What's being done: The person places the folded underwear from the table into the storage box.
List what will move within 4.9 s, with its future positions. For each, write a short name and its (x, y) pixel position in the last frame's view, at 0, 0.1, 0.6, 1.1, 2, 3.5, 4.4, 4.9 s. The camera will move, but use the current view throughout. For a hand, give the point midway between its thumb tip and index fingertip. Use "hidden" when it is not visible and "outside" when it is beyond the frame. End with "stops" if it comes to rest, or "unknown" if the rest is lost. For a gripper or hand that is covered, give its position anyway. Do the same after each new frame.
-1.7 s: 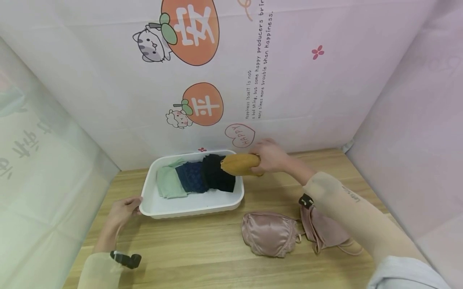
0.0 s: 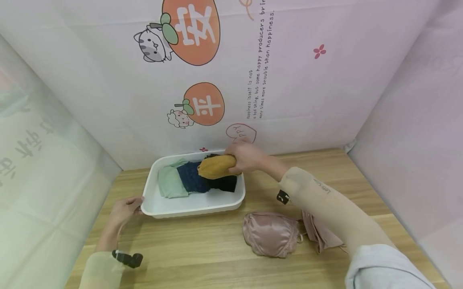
folded mustard yellow bra: (218, 167) (216, 168) (206, 169) (197, 172) (185, 176) (163, 190) (165, 196) (168, 194)
right hand: (231, 165) (229, 165) (220, 167) (210, 169) (198, 173) (175, 186) (167, 186) (172, 187)

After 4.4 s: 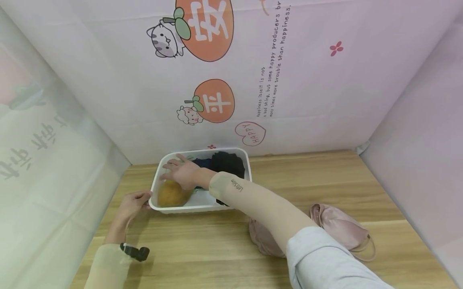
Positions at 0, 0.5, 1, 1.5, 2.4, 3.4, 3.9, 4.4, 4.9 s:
right hand: (175, 183) (180, 184) (185, 181) (192, 177) (210, 171) (227, 170) (236, 169) (247, 169) (258, 172)

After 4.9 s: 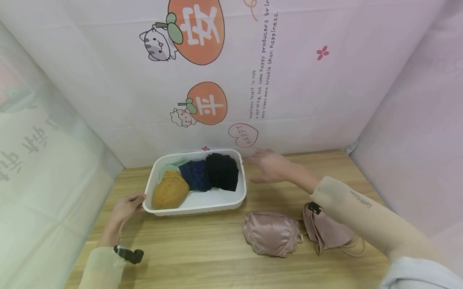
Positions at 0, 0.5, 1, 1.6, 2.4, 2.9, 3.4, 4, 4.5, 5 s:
right hand: (251, 172) (263, 176) (271, 182) (279, 191) (281, 211) (282, 222) (281, 228) (280, 231) stops

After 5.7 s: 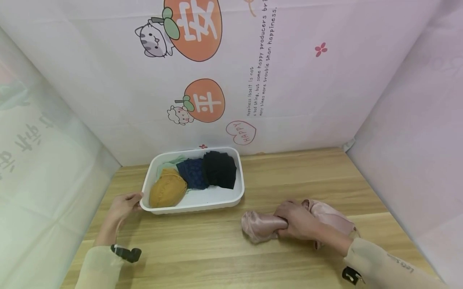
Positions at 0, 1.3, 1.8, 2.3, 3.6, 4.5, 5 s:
folded pink satin bra: (265, 226) (266, 187) (259, 178) (247, 169) (218, 165) (205, 171) (198, 175)
right hand: (280, 227) (283, 189) (277, 179) (264, 172) (236, 164) (221, 167) (213, 170)

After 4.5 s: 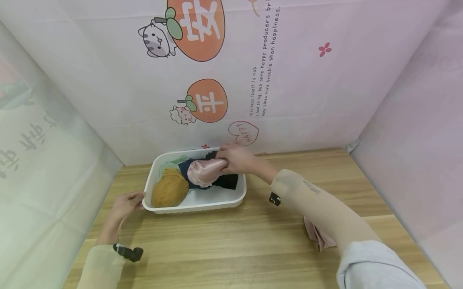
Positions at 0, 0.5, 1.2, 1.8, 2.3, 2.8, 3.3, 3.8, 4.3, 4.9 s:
folded pink satin bra: (207, 172) (201, 176) (196, 183) stops
right hand: (223, 168) (215, 170) (208, 174) (203, 178) (201, 181) (206, 180) (212, 174) (225, 169) (238, 168) (253, 169)

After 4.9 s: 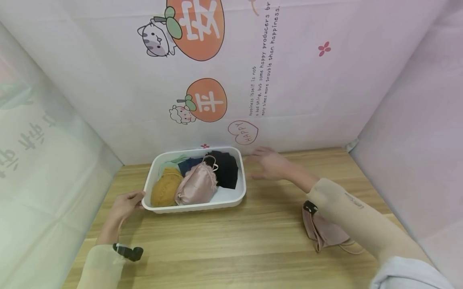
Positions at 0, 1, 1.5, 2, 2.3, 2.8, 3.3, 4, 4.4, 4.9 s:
right hand: (253, 169) (274, 172) (286, 175) (297, 179) (304, 183) (313, 190) (322, 196) (332, 210) (334, 218) (338, 222)

